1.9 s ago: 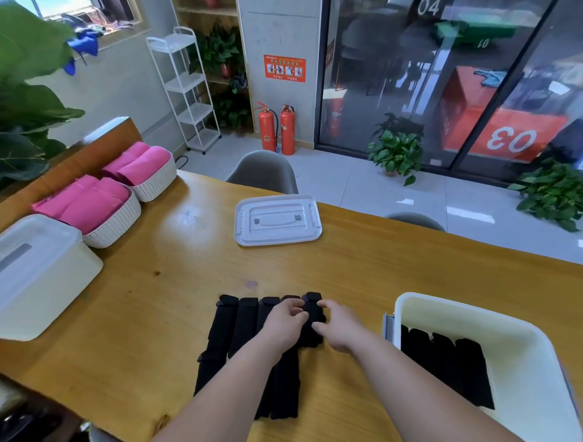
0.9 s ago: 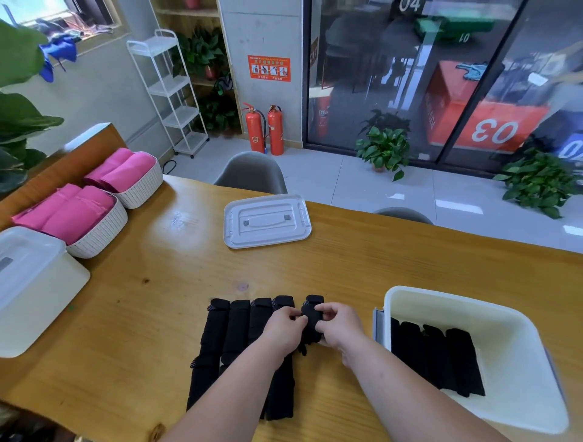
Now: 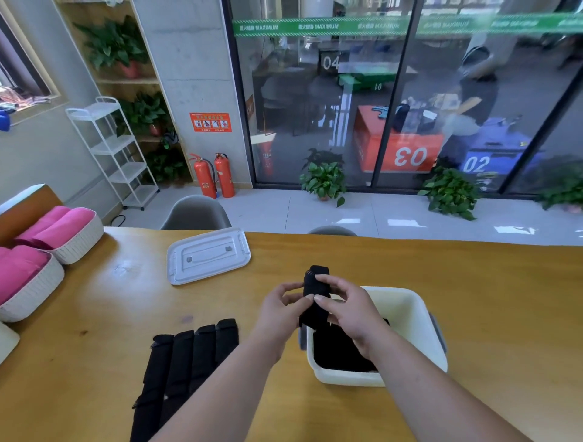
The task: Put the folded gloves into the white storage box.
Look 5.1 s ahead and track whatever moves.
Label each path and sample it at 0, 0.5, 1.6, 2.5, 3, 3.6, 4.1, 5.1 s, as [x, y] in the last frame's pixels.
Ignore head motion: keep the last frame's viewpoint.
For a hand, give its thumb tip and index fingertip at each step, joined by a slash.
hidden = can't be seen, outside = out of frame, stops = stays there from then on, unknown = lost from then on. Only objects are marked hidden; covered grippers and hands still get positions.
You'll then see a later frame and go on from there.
folded black gloves: [315, 297] [361, 327] [327, 339] hidden hidden hidden hidden hidden
folded black gloves: [226, 344] [226, 344] [226, 344] [226, 344] [226, 344] [232, 344] [240, 344] [297, 289]
left hand: [312, 296]/[305, 285] [316, 301]/[312, 295] [312, 302]/[311, 295] [248, 331]/[247, 327] [216, 341]/[213, 336] [219, 342]/[219, 333] [228, 339]/[221, 332] [293, 298]/[287, 276]
right hand: [317, 298]/[317, 277] [355, 333]/[357, 309] [313, 352]/[318, 319] [274, 317]/[277, 291] [231, 352]/[236, 325] [230, 354]/[229, 337] [241, 343]/[238, 336] [301, 295]/[298, 271]

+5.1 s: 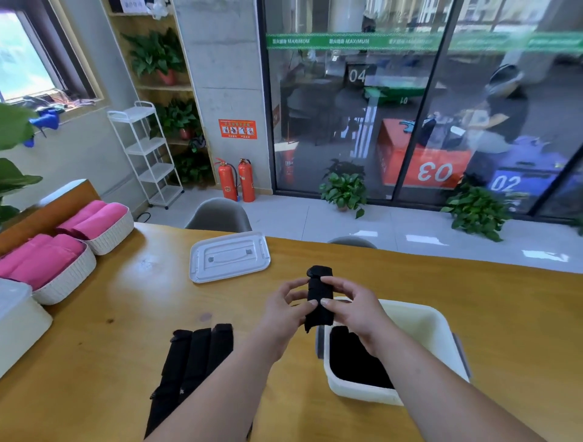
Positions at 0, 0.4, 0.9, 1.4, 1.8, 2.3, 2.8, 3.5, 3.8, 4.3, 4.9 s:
folded black gloves: [319, 297] [395, 324] [378, 353] [368, 356] [365, 356] [367, 354] hidden hidden hidden hidden hidden
folded black gloves: [243, 409] [243, 409] [243, 409] [243, 409] [243, 409] [243, 409] [243, 409] [243, 409] [244, 407] [258, 416] [263, 373]
left hand: [315, 305]/[310, 283] [355, 314]/[350, 297] [349, 319]/[343, 303] [346, 320]/[342, 306] [348, 320]/[342, 305] [327, 318]/[323, 305] [278, 334]/[274, 323] [229, 391]/[227, 375] [231, 392]/[231, 372] [250, 402]/[249, 372] [257, 366]/[256, 352]
right hand: [323, 303]/[321, 279] [404, 332]/[397, 308] [383, 356]/[373, 335] [361, 354]/[362, 339] [356, 359]/[361, 340] [356, 356]/[363, 333] [306, 319]/[312, 293] [259, 389]/[249, 368] [259, 399]/[241, 379] [254, 410]/[256, 381] [263, 365]/[258, 343]

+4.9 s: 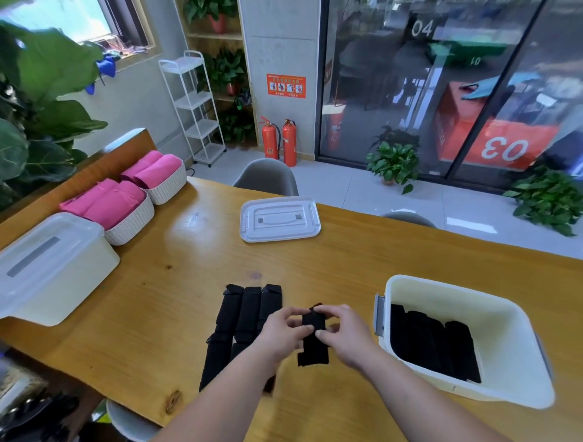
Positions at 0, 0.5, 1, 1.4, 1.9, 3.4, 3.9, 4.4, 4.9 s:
folded black gloves: [313, 337] [385, 290] [468, 341] [458, 347] [439, 343] [434, 344] hidden hidden hidden
left hand: [310, 330]/[309, 316] [388, 282]/[386, 265] [435, 309]/[427, 288] [429, 312]/[423, 292] [431, 310]/[424, 289] [428, 308]/[422, 288] [352, 307]/[345, 293] [279, 322]/[273, 308] [266, 316]/[258, 298]
right hand: [317, 331]/[312, 309] [400, 296]/[398, 265] [475, 338]/[471, 310] [450, 347]/[457, 320] [433, 342]/[442, 316] [428, 343]/[437, 320] [360, 302]/[364, 284] [290, 324]/[295, 304] [272, 317]/[277, 300]

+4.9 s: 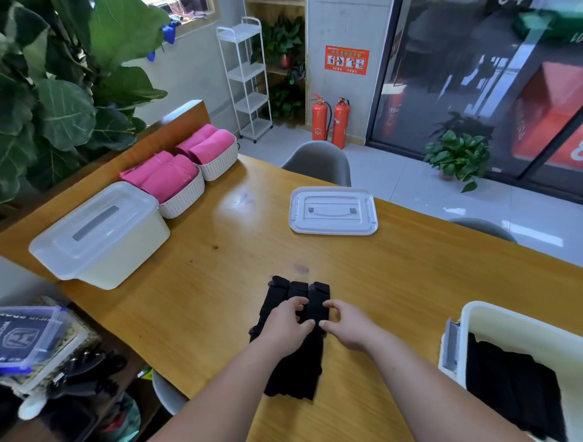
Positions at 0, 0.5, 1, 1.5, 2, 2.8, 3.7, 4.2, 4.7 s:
folded black gloves: [317, 307] [318, 308] [342, 306] [450, 311] outside [562, 398] [553, 402] [581, 410] hidden
left hand: [313, 319]/[306, 298] [317, 317]/[312, 299] [337, 305]/[331, 295] [441, 319]/[437, 294] [578, 399]/[572, 380] [541, 381]/[534, 363] [540, 382]/[529, 362] [544, 382]/[541, 362] [506, 333]/[505, 318]
right hand: [320, 322]/[325, 302] [323, 312]/[323, 300] [347, 311]/[348, 295] [467, 324]/[467, 302] outside [552, 404]/[572, 384] [534, 398]/[544, 386] [533, 408]/[532, 390] [526, 375]/[531, 360]

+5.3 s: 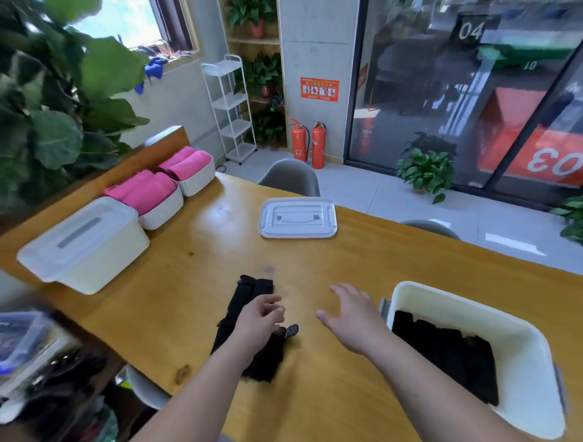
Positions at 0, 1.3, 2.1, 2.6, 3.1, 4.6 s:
folded black gloves: [269, 356] [291, 360] [328, 308] [424, 318] [438, 349] [417, 346]
left hand: [280, 307]/[280, 298] [288, 355]/[284, 328] [326, 309]/[326, 283] [408, 316]/[403, 285] [391, 321]/[393, 290] [389, 322]/[393, 296]
right hand: [318, 308]/[332, 284] [292, 370]/[294, 337] [331, 313]/[334, 279] [429, 324]/[430, 291] [437, 343]/[437, 314] [397, 344]/[401, 315]

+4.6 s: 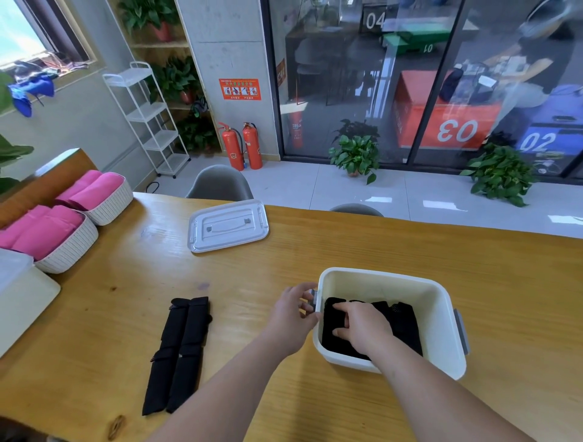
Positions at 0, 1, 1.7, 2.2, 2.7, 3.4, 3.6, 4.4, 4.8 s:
folded black gloves: [196, 322] [196, 322] [196, 321] [210, 315] [225, 323] [246, 292] [269, 290] [383, 312] [366, 324]
left hand: [317, 312]/[318, 285] [216, 354]/[209, 330] [182, 344]/[179, 317] [198, 333]/[196, 312] [214, 321]/[211, 320] [232, 298]/[235, 291] [256, 297]/[258, 288] [323, 298]/[322, 286] [318, 305]/[324, 289]
right hand: [333, 329]/[334, 300] [231, 350]/[232, 323] [198, 345]/[201, 321] [210, 340]/[217, 317] [220, 338]/[227, 327] [244, 288]/[250, 263] [269, 289]/[269, 256] [390, 308]/[385, 289] [367, 321]/[364, 300]

